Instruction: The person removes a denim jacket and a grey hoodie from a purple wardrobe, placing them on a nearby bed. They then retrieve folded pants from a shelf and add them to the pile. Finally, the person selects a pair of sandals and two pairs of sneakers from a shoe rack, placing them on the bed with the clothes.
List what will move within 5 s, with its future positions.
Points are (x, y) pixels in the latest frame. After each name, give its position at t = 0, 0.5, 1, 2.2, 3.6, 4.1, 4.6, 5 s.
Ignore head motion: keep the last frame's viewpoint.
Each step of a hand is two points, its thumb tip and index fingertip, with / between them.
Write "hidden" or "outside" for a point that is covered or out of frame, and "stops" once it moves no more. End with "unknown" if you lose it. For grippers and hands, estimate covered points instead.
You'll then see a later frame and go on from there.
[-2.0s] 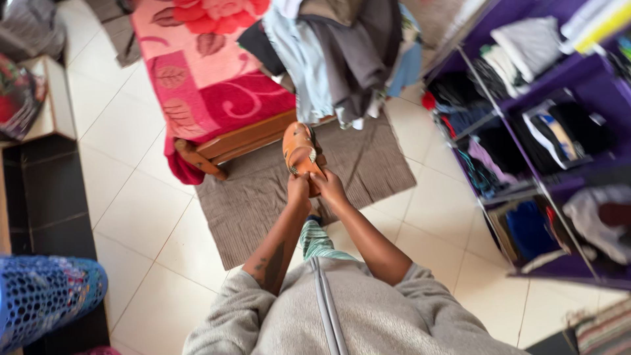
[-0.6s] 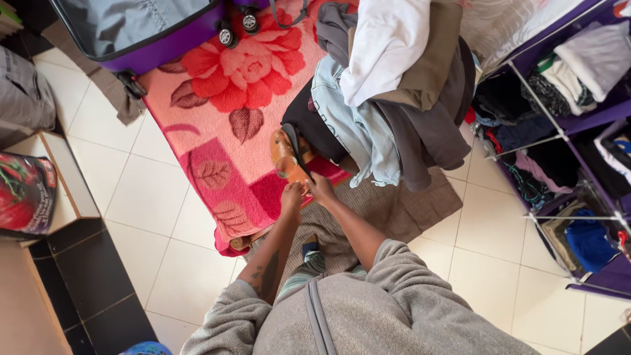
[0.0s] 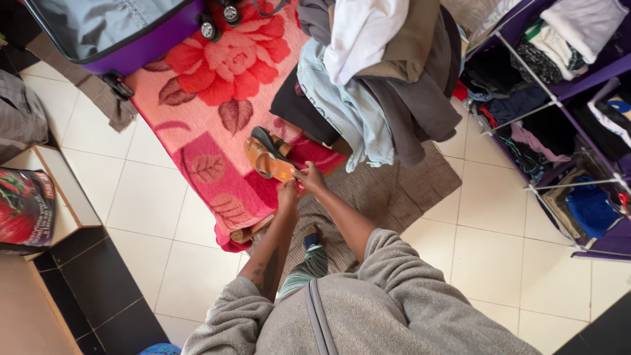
left hand: (293, 177)/(298, 178) (279, 174)/(285, 177) (282, 175)/(288, 179) (358, 197)/(362, 196) outside outside outside outside
right hand: (289, 168)/(304, 159) (300, 159)/(290, 167) (309, 169)/(304, 162) (360, 200)/(356, 200) outside outside outside outside

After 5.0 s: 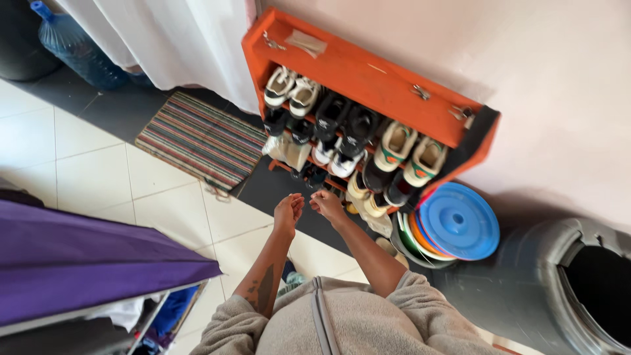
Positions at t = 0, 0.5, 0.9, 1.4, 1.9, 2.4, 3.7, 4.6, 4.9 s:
pair of white sneakers with black stripes: (292, 92) (292, 92) (297, 101) (295, 114) (287, 153) (282, 178) outside outside outside
left hand: (290, 195)/(299, 194) (284, 171)/(291, 170) (280, 174)/(286, 173) (267, 174)/(276, 173) (265, 184)/(268, 184) (282, 207)/(274, 211) outside outside outside
right hand: (313, 196)/(312, 199) (295, 132)/(298, 108) (281, 116)/(291, 111) (337, 105)/(317, 123) (306, 148)/(297, 152) (291, 227)/(290, 207) outside outside outside

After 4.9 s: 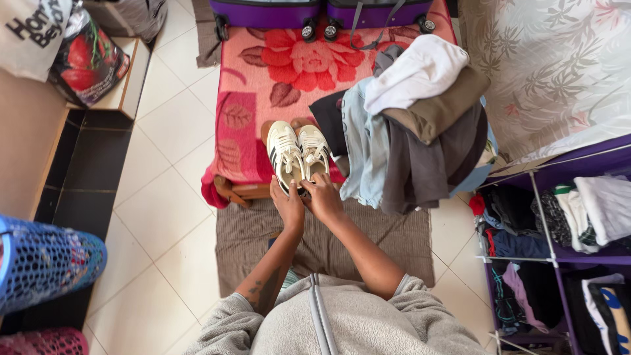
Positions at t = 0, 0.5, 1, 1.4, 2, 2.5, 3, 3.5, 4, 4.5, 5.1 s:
pair of white sneakers with black stripes: (298, 155) (258, 135) (261, 156) (268, 156) (285, 148) stops
left hand: (292, 182)/(274, 176) (262, 162)/(243, 155) (262, 174)/(246, 174) (266, 181)/(249, 175) (287, 169)/(275, 153) (349, 224)/(356, 217) outside outside outside outside outside
right hand: (303, 199)/(302, 182) (269, 170)/(265, 160) (281, 179)/(273, 163) (288, 180)/(283, 169) (280, 182)/(288, 162) (346, 236)/(357, 223) outside outside outside outside outside

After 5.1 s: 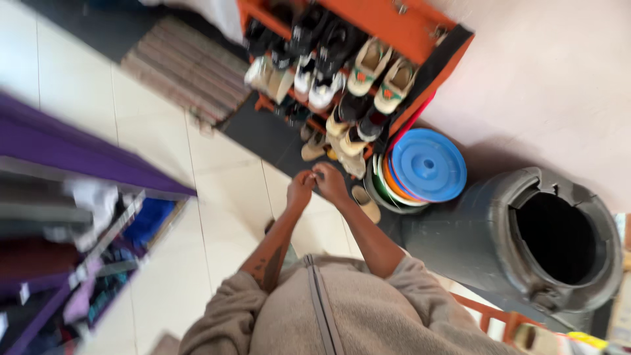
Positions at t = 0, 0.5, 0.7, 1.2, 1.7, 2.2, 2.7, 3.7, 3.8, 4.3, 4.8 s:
pair of beige sneakers with green and orange heels: (383, 76) (383, 76) (383, 76) (383, 76) (351, 100) (351, 105) (330, 115) outside outside outside outside
left hand: (312, 179)/(311, 175) (317, 151)/(315, 148) (321, 146)/(321, 145) (290, 100)/(289, 108) (323, 88)/(306, 98) (330, 113)/(313, 112) (306, 149)/(298, 147) outside outside outside outside
right hand: (315, 175)/(315, 170) (328, 144)/(328, 145) (339, 134)/(335, 138) (311, 109)/(307, 116) (358, 115)/(350, 121) (361, 122)/(356, 122) (339, 151)/(334, 149) (210, 344)/(212, 343) outside outside outside

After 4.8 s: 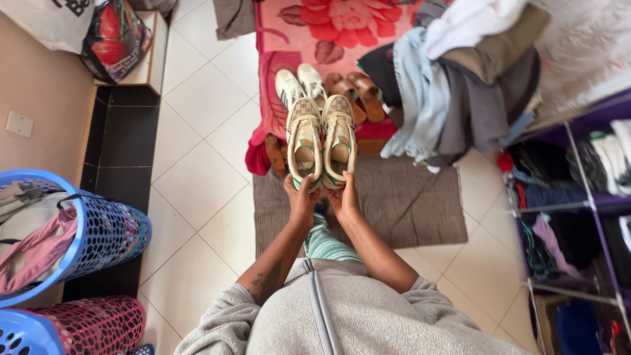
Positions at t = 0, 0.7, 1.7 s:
pair of beige sneakers with green and orange heels: (321, 142) (339, 75) (355, 85)
left hand: (311, 176)/(293, 172) (331, 103)/(315, 105) (338, 98)/(337, 96)
right hand: (347, 172)/(335, 175) (364, 97)/(359, 102) (345, 107)/(357, 93)

